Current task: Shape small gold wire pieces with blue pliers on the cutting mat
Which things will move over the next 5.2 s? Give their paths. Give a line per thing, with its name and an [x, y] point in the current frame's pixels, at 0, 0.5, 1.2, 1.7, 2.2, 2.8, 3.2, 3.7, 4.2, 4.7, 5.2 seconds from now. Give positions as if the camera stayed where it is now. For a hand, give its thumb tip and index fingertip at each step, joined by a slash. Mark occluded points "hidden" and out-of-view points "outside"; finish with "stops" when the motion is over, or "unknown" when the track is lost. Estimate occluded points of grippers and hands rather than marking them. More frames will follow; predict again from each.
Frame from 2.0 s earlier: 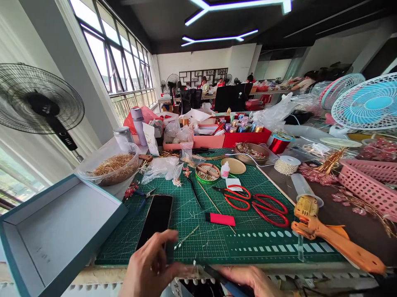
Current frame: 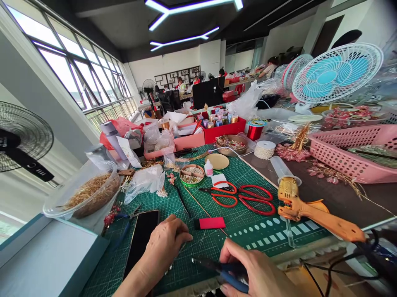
blue-handled pliers: [222, 271] [220, 269] [203, 266] [201, 265] [202, 267] stops
thin gold wire piece with white beads: [171, 266] [178, 254] [173, 250] stops
left hand: [188, 231]/[188, 236] [186, 229]/[183, 237] [172, 227]/[170, 234] [170, 225]/[169, 232] [168, 226]/[168, 234] stops
right hand: [232, 288]/[224, 269] [232, 287]/[223, 269] [211, 286]/[206, 266] [205, 283]/[203, 266] [207, 284]/[203, 267] [205, 284]/[203, 266] [204, 286]/[202, 267] stops

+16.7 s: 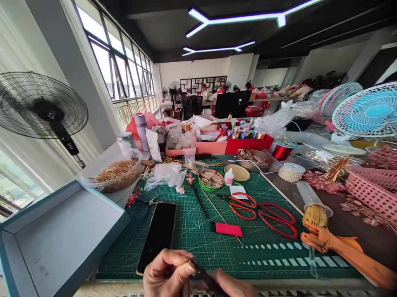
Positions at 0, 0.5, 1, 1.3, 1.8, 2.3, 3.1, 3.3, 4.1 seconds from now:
blue-handled pliers: hidden [220, 238] [212, 229] [215, 226] [219, 221] [202, 232] [241, 235] [242, 239] [219, 243]
thin gold wire piece with white beads: hidden [187, 240] [193, 254] [192, 254] [200, 247] [197, 249] stops

